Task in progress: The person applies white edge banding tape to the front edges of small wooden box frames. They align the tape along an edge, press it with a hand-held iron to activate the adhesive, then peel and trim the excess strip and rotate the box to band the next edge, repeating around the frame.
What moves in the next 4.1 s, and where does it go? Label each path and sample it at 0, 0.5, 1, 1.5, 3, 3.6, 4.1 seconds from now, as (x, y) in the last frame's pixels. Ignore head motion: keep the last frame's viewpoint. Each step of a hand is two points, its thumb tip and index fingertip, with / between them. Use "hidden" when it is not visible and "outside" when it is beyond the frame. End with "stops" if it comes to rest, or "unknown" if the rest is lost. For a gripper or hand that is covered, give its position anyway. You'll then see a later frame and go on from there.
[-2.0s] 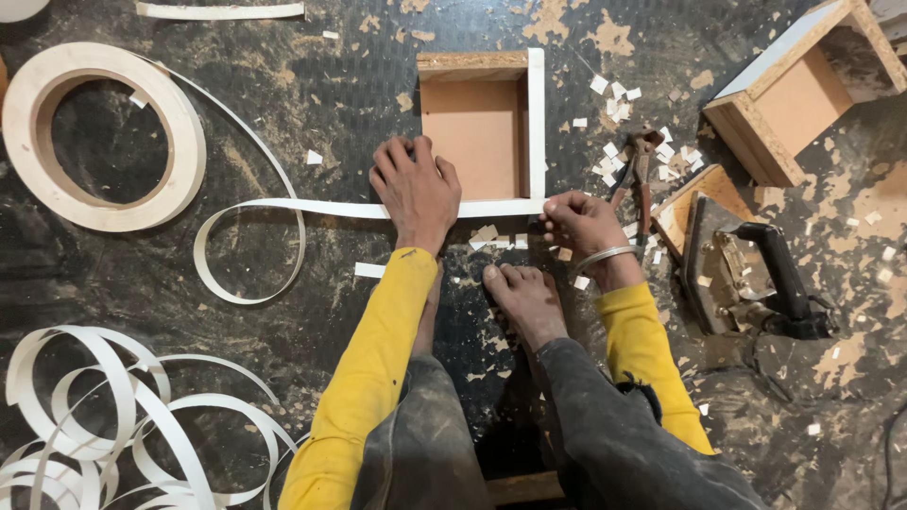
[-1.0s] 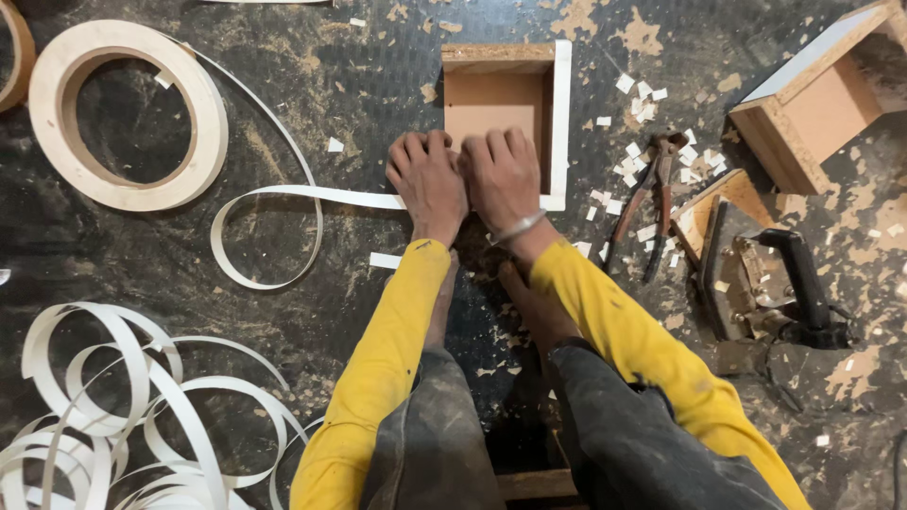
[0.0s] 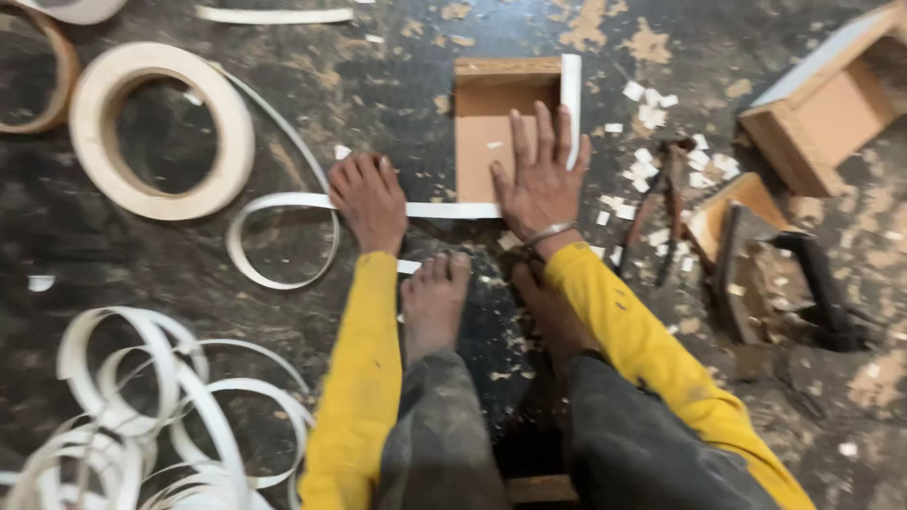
small wooden box frame with white edging: (513, 135) (516, 137) (515, 139) (513, 140) (532, 166) (531, 183) (541, 181)
black-handled clothes iron: (782, 283) (782, 283) (782, 283) (782, 283) (762, 283) (632, 184) (647, 257)
white edge banding tape trailing from a roll: (315, 200) (316, 199) (322, 205) (324, 223) (262, 314) stops
left hand: (393, 152)/(382, 147) (452, 222)/(446, 211) (459, 222)/(459, 210) (477, 212)/(471, 210) (480, 180)/(445, 145) (484, 198)/(457, 163) (490, 197)/(461, 160)
right hand: (494, 164)/(518, 111) (476, 228)/(481, 204) (478, 223)/(480, 207) (487, 221)/(485, 213) (505, 328)/(487, 315) (505, 326)/(482, 309) (508, 320)/(488, 300)

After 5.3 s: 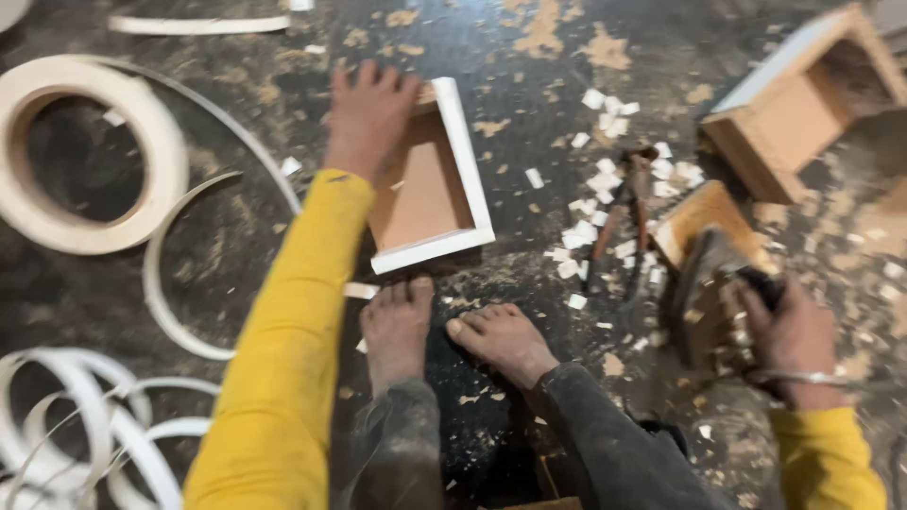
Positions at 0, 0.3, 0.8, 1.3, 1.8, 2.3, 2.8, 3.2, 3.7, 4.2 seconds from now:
small wooden box frame with white edging: (422, 177) (408, 174) (414, 175) (420, 172) (422, 177) (466, 150) (520, 146) (514, 172) (510, 175) (501, 134)
black-handled clothes iron: (726, 309) (728, 288) (738, 292) stops
white edge banding tape trailing from a roll: (191, 344) (191, 344) (191, 344) (191, 344) (191, 344) (191, 344) (191, 344) (191, 344) (191, 344) (216, 360)
left hand: (395, 131)/(416, 78) (426, 213)/(410, 193) (434, 197)/(426, 203) (420, 199)/(407, 206) (368, 195)/(385, 226) (422, 174)/(381, 149) (428, 197)/(433, 195) (420, 188)/(416, 194) (413, 186)/(411, 192) (337, 203)/(337, 214)
right hand: (474, 340)/(458, 325) (479, 340)/(458, 320) (467, 191)/(487, 159) (473, 184)/(501, 146) (463, 187)/(495, 143) (485, 135)/(525, 77) (455, 215)/(453, 171) (435, 229)/(426, 189) (434, 229)/(425, 187) (470, 223)/(439, 193)

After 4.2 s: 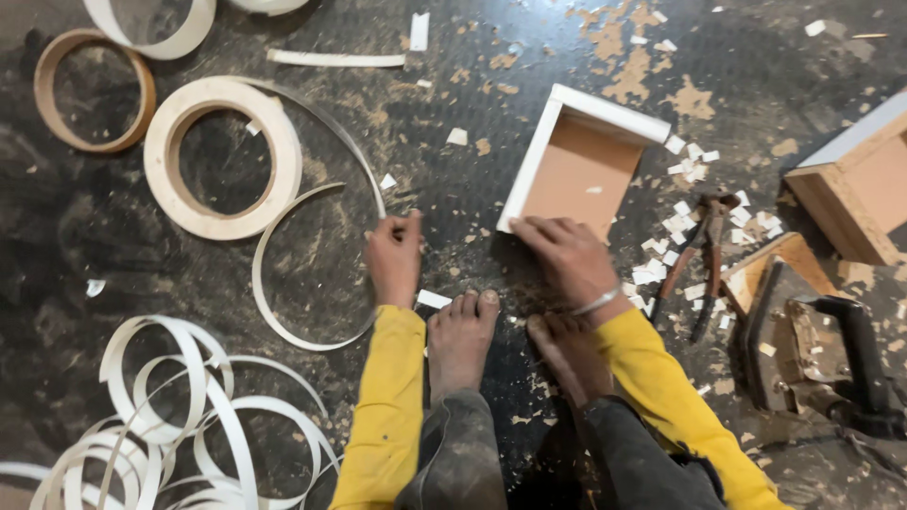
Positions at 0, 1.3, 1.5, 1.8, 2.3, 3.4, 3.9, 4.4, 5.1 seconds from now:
small wooden box frame with white edging: (581, 170) (587, 189) stops
black-handled clothes iron: (815, 344) (815, 344) (815, 344) (815, 344) (815, 344) (815, 344) (815, 344) (809, 344) (720, 334)
white edge banding tape trailing from a roll: (305, 344) (454, 239) (460, 223) (463, 235) (464, 241) (451, 239) (454, 239) (462, 238) (455, 236)
left hand: (416, 218)/(414, 228) (577, 270)/(582, 250) (581, 266)/(589, 253) (580, 265)/(583, 258) (585, 269)/(586, 262) (580, 270)/(585, 263) (564, 268)/(572, 262) (565, 273)/(574, 264) (570, 276)/(578, 265)
right hand: (540, 249)/(516, 218) (617, 274)/(624, 254) (621, 274)/(631, 254) (622, 278)/(635, 261) (621, 279)/(630, 254) (610, 274)/(619, 253) (609, 274)/(619, 256) (738, 291)/(806, 264) (727, 320)/(748, 313)

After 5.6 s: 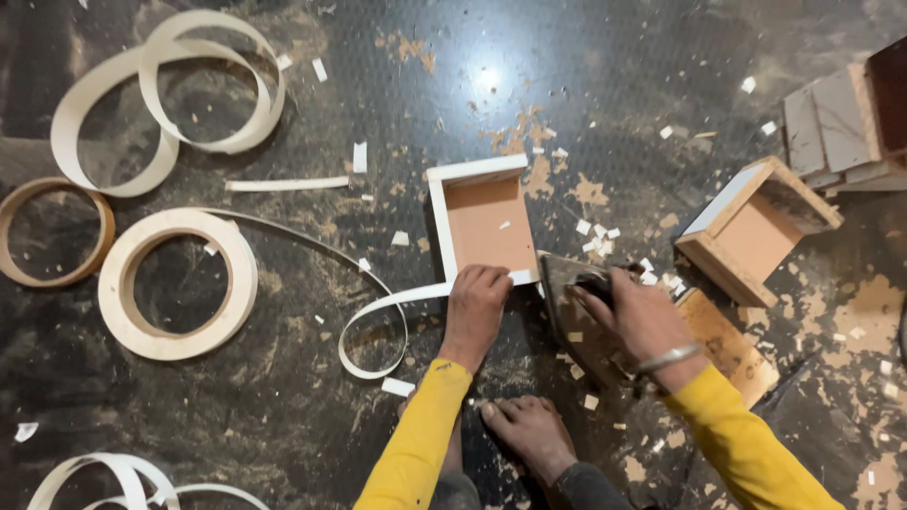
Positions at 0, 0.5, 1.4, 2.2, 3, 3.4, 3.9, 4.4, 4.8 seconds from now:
black-handled clothes iron: (595, 319) (567, 309) (514, 307) (506, 305) (483, 295) (501, 303) stops
white edge banding tape trailing from a roll: (390, 299) (389, 299) (362, 306) (353, 308) (353, 311) (352, 311) (349, 315) (356, 321) (358, 325)
left hand: (504, 288)/(507, 284) (493, 287)/(489, 285) (446, 305)/(447, 295) (438, 302)/(435, 296) (435, 301)/(426, 295) (436, 301)/(425, 294) (435, 294)/(428, 284) (437, 293)/(433, 286) (441, 291)/(436, 285)
right hand: (580, 295)/(608, 288) (553, 287)/(583, 282) (498, 298)/(527, 283) (495, 300)/(515, 285) (467, 278)/(486, 266) (486, 289)/(505, 273) (478, 287)/(494, 274) (475, 286)/(499, 277) (477, 286)/(505, 278)

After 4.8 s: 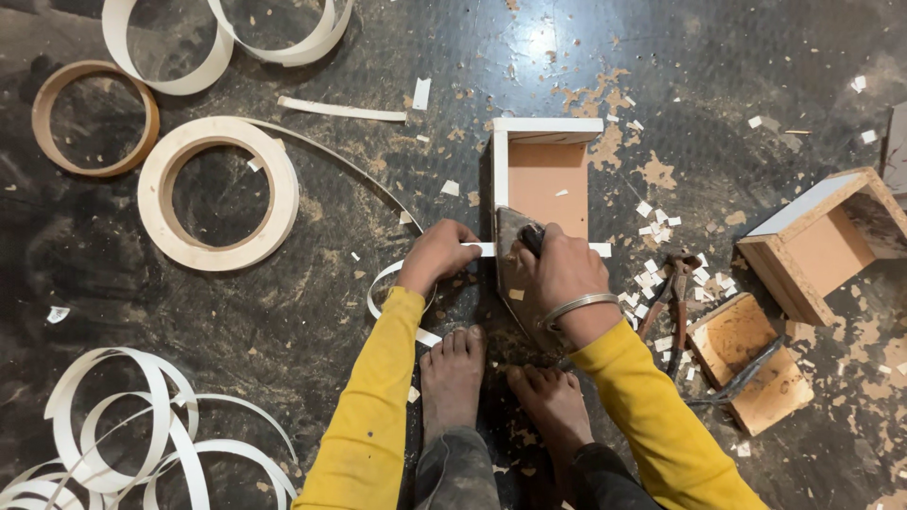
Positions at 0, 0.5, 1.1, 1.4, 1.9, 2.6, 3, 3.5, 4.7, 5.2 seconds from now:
small wooden box frame with white edging: (544, 186) (544, 186) (544, 186) (544, 186) (544, 186) (544, 186) (544, 186) (544, 186) (547, 204) (553, 228)
black-handled clothes iron: (539, 275) (540, 273) (587, 277) (587, 280) (602, 279) (549, 273) (543, 275) (569, 278) (785, 387) (785, 387)
white edge banding tape trailing from a roll: (388, 269) (389, 270) (383, 260) (387, 257) (388, 256) (391, 241) (389, 244) (381, 247) (424, 249) (417, 269)
left hand: (477, 250)/(472, 243) (478, 250)/(484, 244) (477, 251)/(474, 244) (487, 251)/(482, 244) (488, 253)/(484, 245) (485, 248)/(469, 235) (481, 250)/(464, 237) (468, 251)/(459, 239) (497, 278)/(505, 257) (495, 307)/(508, 280)
right hand: (522, 251)/(552, 248) (522, 250)/(551, 246) (575, 254)/(604, 251) (576, 257)/(604, 252) (589, 245)/(618, 250) (539, 263)/(562, 257) (533, 270)/(558, 257) (559, 278)/(564, 256) (542, 284)/(546, 266) (511, 291)/(510, 266)

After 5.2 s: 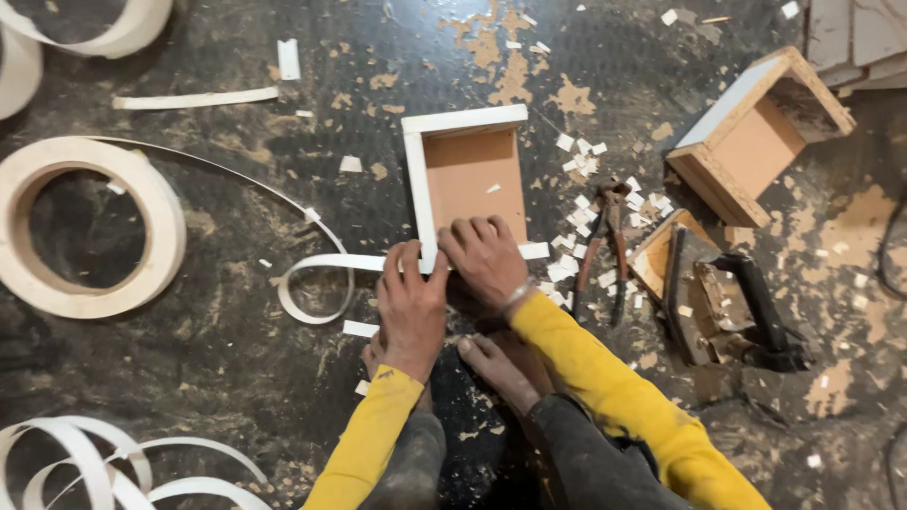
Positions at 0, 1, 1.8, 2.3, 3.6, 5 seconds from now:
small wooden box frame with white edging: (468, 187) (470, 189) (473, 187) (475, 185) (483, 193) (494, 201)
white edge banding tape trailing from a roll: (337, 261) (334, 252) (320, 271) (323, 267) (252, 396) (208, 378)
left hand: (431, 280)/(437, 250) (433, 277)/(438, 246) (420, 261)/(417, 255) (424, 261)/(419, 260) (349, 298)/(344, 276) (446, 194)/(422, 209)
right hand: (449, 256)/(442, 230) (627, 201)/(623, 173) (436, 260)/(456, 250) (436, 256)/(453, 247) (483, 211)/(483, 215) (555, 205)/(540, 217)

